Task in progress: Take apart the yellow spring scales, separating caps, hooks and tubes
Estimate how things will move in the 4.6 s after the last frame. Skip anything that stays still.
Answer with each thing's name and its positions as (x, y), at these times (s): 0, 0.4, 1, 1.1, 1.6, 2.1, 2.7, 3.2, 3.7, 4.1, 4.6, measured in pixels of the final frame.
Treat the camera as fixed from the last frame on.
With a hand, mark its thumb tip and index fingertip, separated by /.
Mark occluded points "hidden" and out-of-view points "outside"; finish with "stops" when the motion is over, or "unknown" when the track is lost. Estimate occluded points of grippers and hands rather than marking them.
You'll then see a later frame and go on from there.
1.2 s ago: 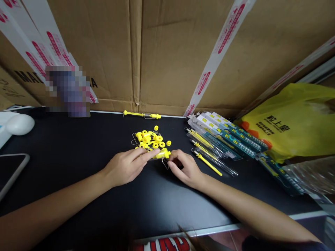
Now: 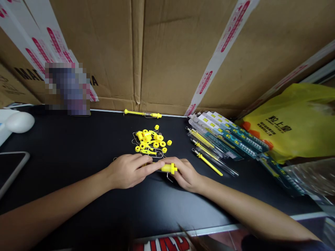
yellow spring scale: (165, 168) (158, 160) (159, 163) (158, 168) (159, 159) (158, 160) (156, 161) (157, 164) (156, 164) (154, 168) (156, 170)
metal wire loop handle: (169, 177) (164, 166) (164, 172) (162, 177) (163, 167) (163, 166) (162, 169) (162, 171) (163, 172) (163, 174) (163, 176)
left hand: (147, 169)/(163, 163) (153, 166)/(153, 157) (153, 167)/(156, 161) (152, 169)/(155, 165) (157, 165)/(156, 154) (155, 165)/(154, 156) (154, 164)/(154, 160) (153, 168)/(156, 160) (153, 168)/(154, 164) (152, 173)/(154, 167) (153, 172)/(161, 160)
right hand: (171, 169)/(161, 164) (164, 162)/(159, 164) (165, 165)/(158, 161) (165, 168)/(157, 165) (162, 158)/(162, 165) (161, 157)/(161, 164) (160, 160)/(157, 163) (160, 160)/(160, 161) (159, 161)/(159, 161) (159, 165)/(158, 165) (159, 164)/(158, 166)

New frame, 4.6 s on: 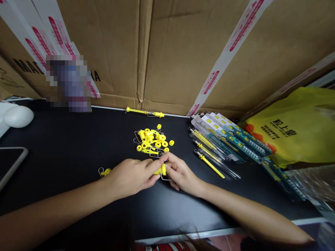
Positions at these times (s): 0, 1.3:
yellow spring scale: (158, 171) (149, 154)
metal wire loop handle: (165, 177) (163, 168)
left hand: (155, 173)/(163, 160) (147, 157)/(147, 151)
right hand: (162, 165)/(161, 166) (163, 178)/(164, 164)

